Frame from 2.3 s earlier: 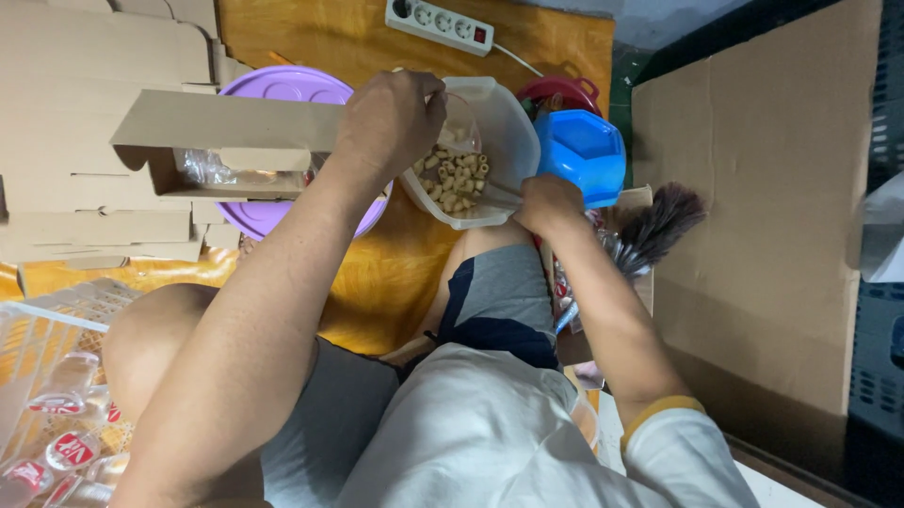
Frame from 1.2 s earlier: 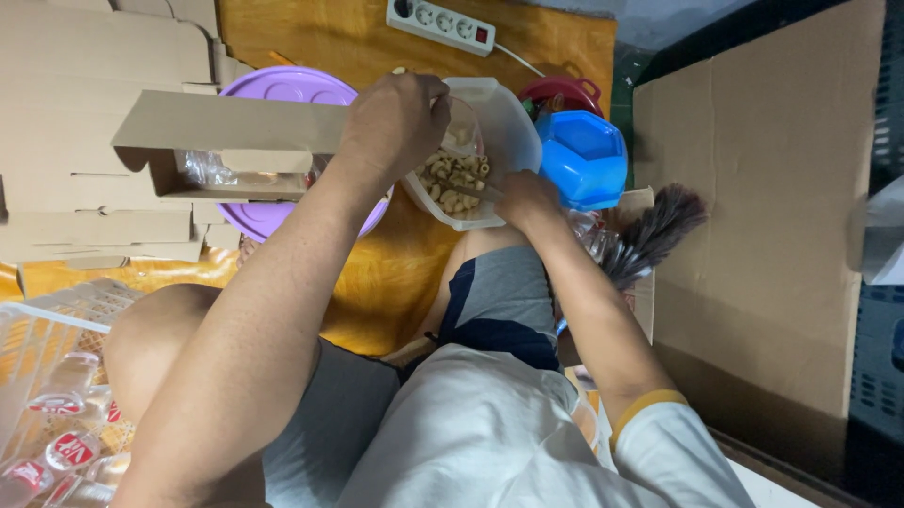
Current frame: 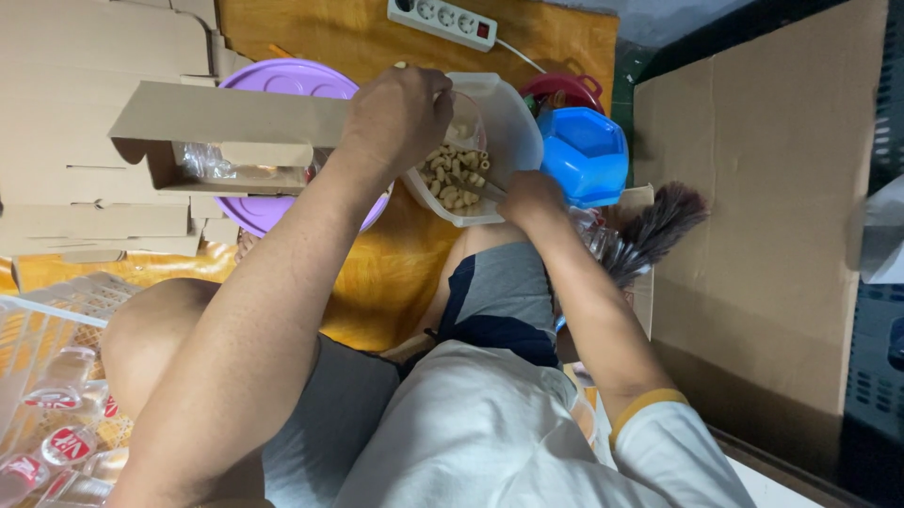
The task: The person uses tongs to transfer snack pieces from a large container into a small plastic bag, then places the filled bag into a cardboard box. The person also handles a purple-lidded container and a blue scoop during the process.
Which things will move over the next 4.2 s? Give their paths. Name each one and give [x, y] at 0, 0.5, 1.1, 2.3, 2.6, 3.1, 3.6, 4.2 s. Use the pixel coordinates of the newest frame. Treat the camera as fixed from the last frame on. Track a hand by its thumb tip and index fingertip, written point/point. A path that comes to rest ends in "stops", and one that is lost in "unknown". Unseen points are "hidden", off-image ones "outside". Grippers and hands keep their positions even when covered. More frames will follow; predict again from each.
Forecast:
metal tongs: [490, 190] [489, 189] [498, 189] [545, 184] [622, 182] [592, 196] [578, 175] [479, 177]
small clear plastic zip bag: [463, 121] [465, 122] [465, 123] [465, 122] [466, 122] [463, 129] [450, 74] [457, 93]
left hand: [446, 94]/[436, 109] [447, 94]/[438, 110] [448, 92]/[439, 109] [448, 93]/[439, 110] [450, 93]/[446, 106] [454, 94]/[457, 104] [426, 52]/[429, 67] [426, 68]/[427, 89]
right hand: [501, 208]/[515, 204] [509, 205]/[508, 193] [522, 193]/[504, 182] [570, 212]/[565, 181] [666, 249]/[675, 204] [649, 262]/[657, 214] [612, 225]/[622, 193] [512, 198]/[503, 174]

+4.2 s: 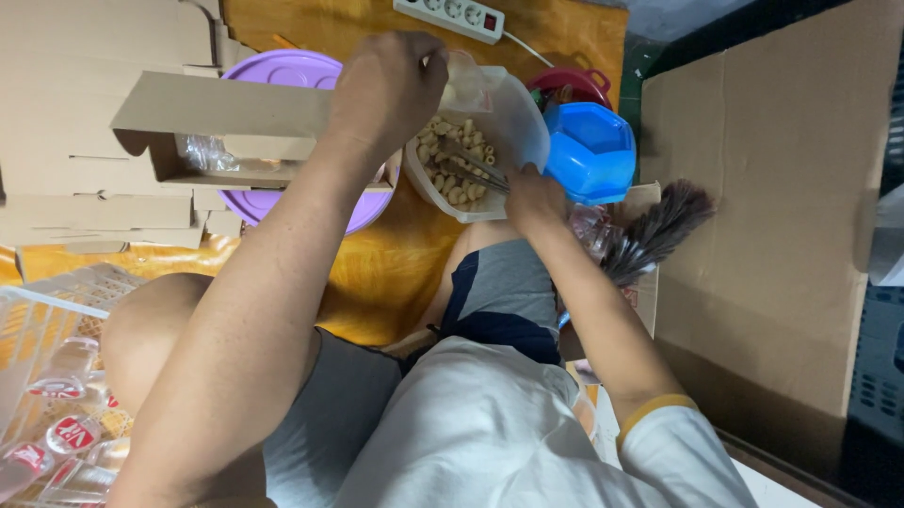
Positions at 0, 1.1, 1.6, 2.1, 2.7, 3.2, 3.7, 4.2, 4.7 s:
metal tongs: [483, 171] [479, 170] [475, 174] [483, 174] [594, 173] [581, 182] [515, 174] [475, 159] [469, 159]
small clear plastic zip bag: [463, 85] [468, 101] [468, 104] [467, 103] [465, 109] [469, 109] [460, 71] [464, 81] [465, 88]
left hand: [432, 59]/[432, 81] [442, 69]/[445, 87] [448, 73]/[443, 90] [446, 71]/[443, 86] [444, 77]/[438, 97] [454, 77]/[451, 94] [434, 43]/[435, 61] [435, 56]/[437, 76] [435, 60]/[442, 73]
right hand: [517, 193]/[508, 168] [487, 180]/[499, 186] [487, 191]/[494, 183] [501, 195]/[506, 180] [633, 240]/[641, 210] [630, 262]/[644, 221] [540, 208]/[550, 179] [510, 180]/[502, 155] [492, 174]/[491, 143]

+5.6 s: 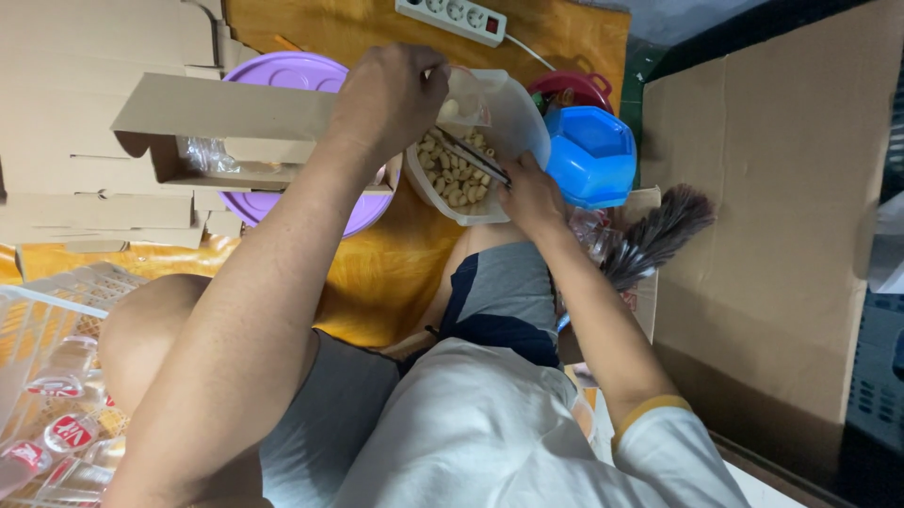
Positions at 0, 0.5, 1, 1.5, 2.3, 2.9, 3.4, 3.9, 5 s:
metal tongs: [477, 158] [558, 190] [576, 194] [590, 181] [489, 155] [494, 160] [542, 181] [577, 204] [550, 187]
small clear plastic zip bag: [465, 97] [465, 106] [473, 116] [468, 69] [471, 93] [472, 101] [466, 103] [473, 120] [480, 47]
left hand: [435, 70]/[441, 86] [440, 79]/[443, 94] [454, 85]/[453, 101] [437, 53]/[437, 77] [445, 67]/[449, 80] [440, 73]/[446, 88] [441, 75]/[440, 94] [457, 89]/[455, 110] [448, 50]/[440, 82]
right hand: [498, 182]/[500, 163] [588, 236]/[594, 209] [625, 267]/[641, 230] [624, 242]/[635, 212] [503, 179]/[516, 168] [505, 181]/[519, 174] [561, 216]/[572, 195] [618, 284]/[642, 246] [567, 220]/[580, 202]

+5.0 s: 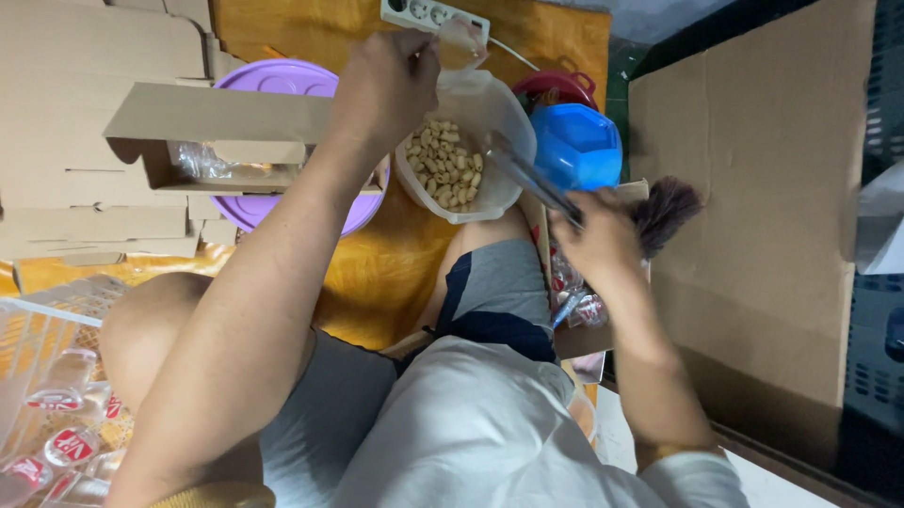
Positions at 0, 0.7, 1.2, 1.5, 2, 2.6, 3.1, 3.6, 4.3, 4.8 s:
metal tongs: [535, 181] [489, 162] [486, 158] [485, 159] [526, 174] [568, 199] [598, 170] [476, 160] [467, 152] [466, 149]
small clear plastic zip bag: [458, 45] [453, 78] [455, 87] [456, 90] [453, 92] [464, 118] [448, 54] [441, 79] [443, 86] [446, 93]
left hand: [427, 49]/[420, 81] [419, 62]/[412, 84] [425, 69]/[425, 86] [424, 71]/[425, 90] [423, 73]/[427, 91] [443, 90]/[447, 114] [408, 55]/[412, 74] [407, 58]/[404, 78] [412, 64]/[414, 79] [418, 68]/[417, 83]
right hand: [553, 212]/[566, 195] [508, 188]/[512, 170] [502, 186]/[506, 171] [502, 188]/[506, 178] [551, 212]/[558, 190] [614, 270]/[629, 232] [624, 235]/[646, 204] [492, 182]/[503, 170] [479, 178]/[491, 166] [475, 180]/[479, 165]

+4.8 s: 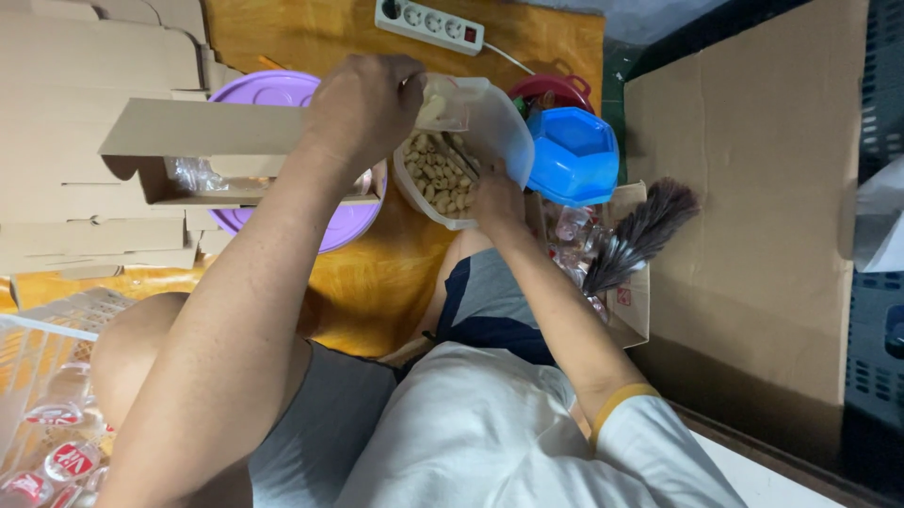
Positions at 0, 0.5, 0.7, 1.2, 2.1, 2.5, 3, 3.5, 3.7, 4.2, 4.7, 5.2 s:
metal tongs: [463, 157] [475, 166] [496, 179] [536, 199] [486, 178] [487, 178] [555, 178] [557, 190] [585, 174] [510, 197] [488, 177] [497, 170]
left hand: [413, 80]/[413, 95] [412, 79]/[414, 97] [414, 81]/[414, 101] [421, 88]/[423, 108] [428, 88]/[421, 109] [431, 90]/[425, 110] [428, 91]/[431, 104] [430, 91]/[436, 109] [411, 83]/[412, 100] [421, 62]/[426, 78] [423, 72]/[416, 94] [425, 74]/[416, 100]
right hand: [473, 187]/[477, 172] [492, 195]/[497, 175] [517, 212]/[524, 192] [562, 238]/[570, 212] [503, 198]/[506, 185] [508, 201]/[511, 190] [586, 227]/[592, 200] [613, 264]/[625, 227] [632, 255]/[650, 216] [530, 214]/[542, 204] [506, 196]/[507, 177] [509, 187]/[522, 174]

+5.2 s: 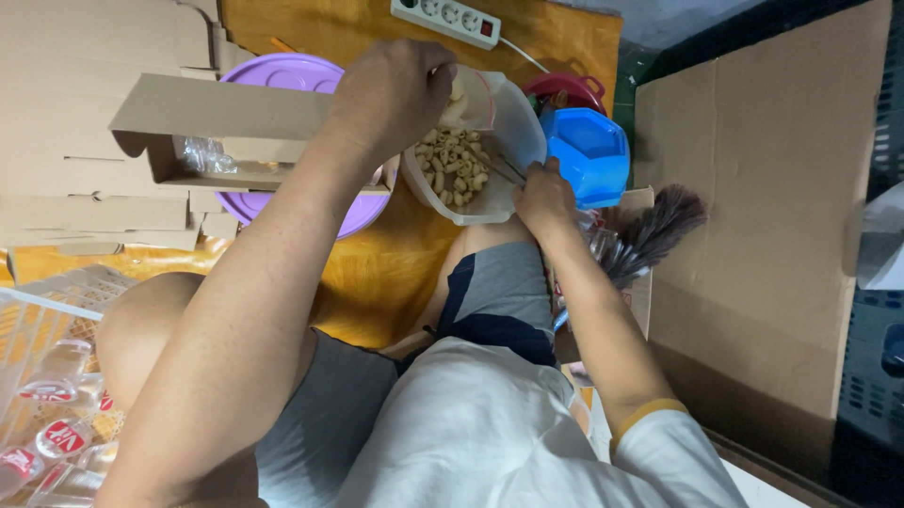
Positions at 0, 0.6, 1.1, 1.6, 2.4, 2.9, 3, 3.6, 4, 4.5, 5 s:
metal tongs: [506, 168] [490, 162] [482, 156] [483, 160] [582, 192] [572, 218] [573, 215] [655, 275] hidden hidden hidden
small clear plastic zip bag: [470, 99] [471, 104] [469, 104] [468, 107] [460, 112] [468, 122] [467, 121] [486, 87] [479, 112] [457, 151] [363, 172]
left hand: [444, 67]/[433, 93] [445, 72]/[428, 95] [447, 73]/[430, 98] [446, 74]/[434, 96] [439, 82]/[436, 105] [454, 93]/[459, 108] [455, 91]/[452, 115] [455, 59]/[466, 60] [450, 83]/[463, 90] [427, 130]/[447, 109] [321, 139]/[328, 114]
right hand: [517, 186]/[531, 174] [495, 178]/[505, 161] [492, 180]/[500, 163] [494, 180]/[501, 165] [615, 264]/[632, 235] [614, 286]/[631, 250] [616, 288]/[634, 251] [686, 311]/[685, 301] [576, 291]/[589, 292] [493, 196]/[518, 163] [441, 119]/[439, 106]

